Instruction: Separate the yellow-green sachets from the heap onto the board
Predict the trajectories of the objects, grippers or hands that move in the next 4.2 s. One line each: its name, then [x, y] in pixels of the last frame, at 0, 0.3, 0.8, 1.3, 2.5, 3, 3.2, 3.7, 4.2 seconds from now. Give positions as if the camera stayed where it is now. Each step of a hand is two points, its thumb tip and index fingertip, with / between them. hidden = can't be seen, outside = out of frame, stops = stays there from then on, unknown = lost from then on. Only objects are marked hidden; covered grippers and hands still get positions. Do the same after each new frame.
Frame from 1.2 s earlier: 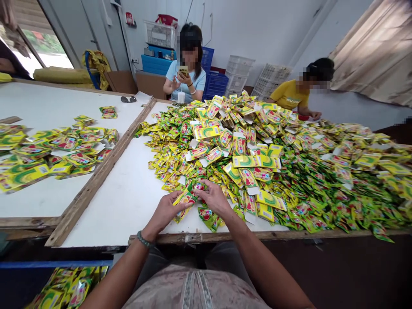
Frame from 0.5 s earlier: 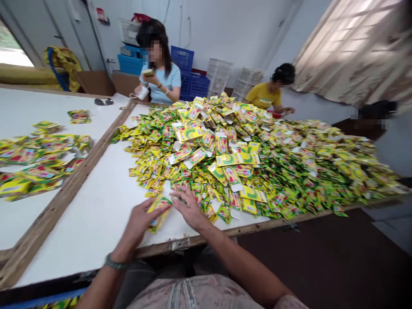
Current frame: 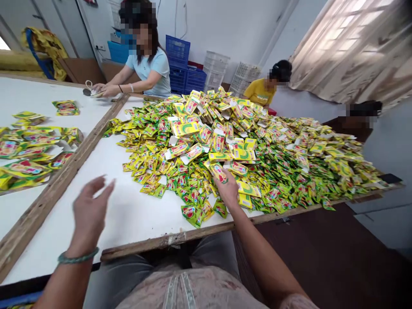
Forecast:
yellow printed carton: [220, 174] [170, 225] [168, 216] [159, 223] [159, 223] [159, 223] [157, 224] [163, 213] [160, 218]
small bunch of yellow-green sachets: hidden hidden hidden [200, 205] [205, 197] [176, 199] [183, 200] [186, 199] [176, 198]
left hand: [116, 181]/[112, 178] [173, 215]/[175, 202] [172, 201]/[167, 196] [198, 197]/[194, 204] [206, 200]/[202, 198] [175, 211]/[171, 191] [159, 222]/[157, 206] [165, 209]/[164, 209] [173, 214]/[174, 205]
right hand: [217, 177]/[222, 169] [184, 210]/[180, 194] [203, 193]/[206, 192] [205, 198]/[203, 202] [206, 193]/[206, 192] [179, 202]/[180, 199] [183, 199]/[185, 197] [186, 198]/[186, 195] [174, 196]/[176, 197]

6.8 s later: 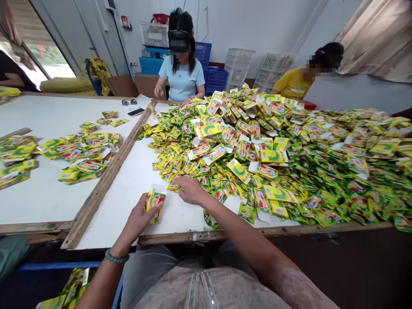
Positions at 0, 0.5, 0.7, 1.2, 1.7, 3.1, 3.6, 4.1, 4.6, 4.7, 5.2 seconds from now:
yellow printed carton: [155, 204] [157, 211] [160, 212] [162, 218] [156, 212] [167, 215] [172, 219] [175, 211] hidden hidden hidden
yellow printed carton: [239, 171] [239, 171] [239, 171] [239, 171] [239, 171] [239, 171] [239, 171] [239, 171] [234, 170] [231, 169] [191, 198]
yellow sachet: [174, 186] [180, 188] [173, 192] [172, 200] hidden hidden hidden hidden hidden hidden hidden
green sachet: hidden hidden hidden hidden [185, 187] [178, 194] [178, 203] hidden hidden hidden hidden
left hand: [161, 204]/[157, 197] [162, 204]/[163, 198] [166, 204]/[170, 196] [166, 206]/[170, 196] [160, 202]/[160, 194] [173, 204]/[174, 192] [178, 206]/[178, 197] [178, 208]/[179, 201] unknown
right hand: [182, 190]/[174, 184] [181, 182]/[179, 177] [176, 187]/[174, 186] [171, 191]/[170, 191] [183, 188]/[181, 187] [179, 195]/[181, 193] [181, 203]/[180, 208] [180, 203]/[182, 197] [237, 178]/[241, 166] [231, 179]/[235, 167] [237, 195]/[232, 187]

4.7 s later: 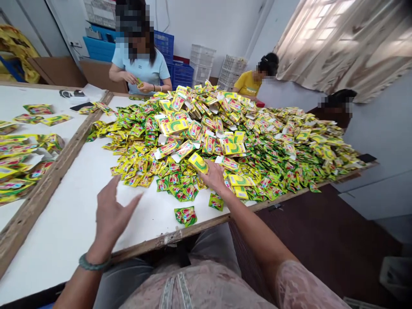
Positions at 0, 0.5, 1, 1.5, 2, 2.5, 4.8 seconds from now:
yellow printed carton: [199, 163] [160, 200] [166, 209] [161, 216] [157, 217] [158, 222] hidden
yellow printed carton: [241, 180] [241, 180] [241, 180] [241, 180] [241, 180] [241, 180] [223, 172]
yellow sachet: hidden [202, 180] [191, 184] [176, 200] [169, 197] hidden hidden
green sachet: [185, 215] [185, 215] [185, 215] [185, 215] [184, 216] [176, 205] hidden
left hand: [140, 193]/[121, 175] [164, 202]/[160, 193] [167, 202]/[169, 197] [164, 206]/[166, 202] [160, 204]/[161, 198] [162, 210]/[164, 204] [148, 192]/[143, 187]
right hand: [199, 174]/[202, 162] [206, 187]/[201, 180] [201, 177]/[199, 179] [171, 198]/[173, 196] [190, 216]/[194, 212] [175, 199]/[174, 199] [230, 183]/[225, 179]

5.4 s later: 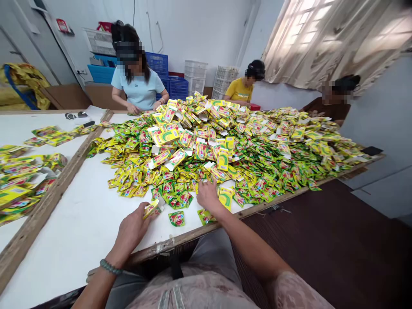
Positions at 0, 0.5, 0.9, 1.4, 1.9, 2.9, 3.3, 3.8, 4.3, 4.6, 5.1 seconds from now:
yellow printed carton: [153, 209] [150, 223] [138, 231] [131, 226] [129, 228] [133, 226] [126, 233] [123, 229] outside hidden hidden
small bunch of yellow-green sachets: [202, 185] [178, 190] [165, 198] [165, 198] [159, 200] [153, 207] hidden hidden hidden hidden hidden
yellow sachet: hidden hidden hidden hidden hidden hidden hidden hidden hidden [132, 189] [143, 204]
green sachet: hidden hidden hidden hidden hidden hidden hidden hidden [155, 191] [154, 201] [159, 197]
left hand: [154, 212]/[149, 205] [151, 214]/[152, 207] [143, 220]/[147, 213] [137, 217]/[143, 212] [139, 216]/[143, 210] [144, 218]/[146, 210] [141, 216]/[145, 211] [142, 225]/[144, 221] [17, 207]/[19, 203] [138, 196]/[144, 193] [143, 203]/[145, 204]
right hand: [200, 192]/[200, 186] [180, 190]/[179, 185] [167, 195]/[168, 191] [164, 201]/[166, 198] [160, 201]/[163, 201] [155, 207]/[154, 207] [143, 218]/[141, 200] [139, 218]/[135, 201] [153, 195]/[152, 188] [159, 204]/[154, 205] [159, 200]/[158, 196]

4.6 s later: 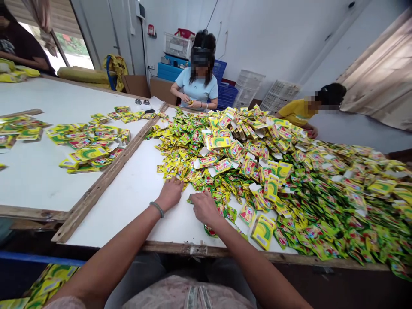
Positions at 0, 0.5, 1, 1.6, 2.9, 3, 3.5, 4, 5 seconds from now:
yellow printed carton: [263, 231] [263, 231] [263, 231] [264, 232] [192, 227] [192, 226] [191, 227] [188, 225] [85, 163]
yellow sachet: [177, 181] [188, 200] [198, 212] [212, 216] hidden hidden hidden hidden hidden
green sachet: [192, 200] [202, 199] [207, 211] hidden [209, 206] [207, 204] [204, 208] hidden hidden
left hand: [180, 189]/[185, 188] [189, 200]/[187, 200] [204, 215]/[194, 213] [218, 221]/[218, 212] [193, 219]/[194, 213] [194, 218]/[195, 212] [197, 218]/[197, 214] [192, 217]/[193, 213] [110, 164]/[92, 159]
right hand: [197, 205]/[191, 204] [202, 202]/[201, 198] [202, 209]/[203, 204] [269, 229]/[272, 233] [207, 207]/[208, 207] [205, 206]/[207, 205] [200, 210]/[202, 207] [199, 212]/[197, 209] [206, 202]/[202, 197]

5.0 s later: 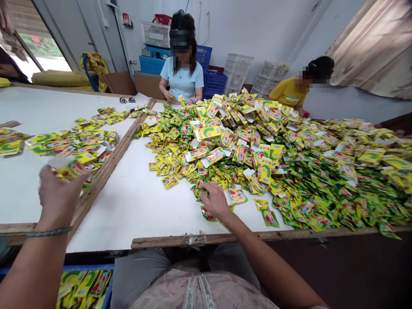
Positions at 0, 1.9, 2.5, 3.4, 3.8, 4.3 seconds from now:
yellow printed carton: hidden [214, 216] [184, 209] [187, 219] stops
small bunch of yellow-green sachets: hidden [235, 200] [205, 192] [190, 197] [191, 201] hidden
left hand: [95, 168]/[75, 165] [224, 205]/[219, 206] [188, 204]/[180, 199] [197, 214]/[198, 204] [198, 212]/[197, 205] [195, 219]/[191, 214]
right hand: [201, 193]/[197, 188] [237, 200]/[234, 198] [204, 189]/[202, 186] [195, 196]/[191, 195] [193, 201]/[191, 199] [187, 210]/[192, 213]

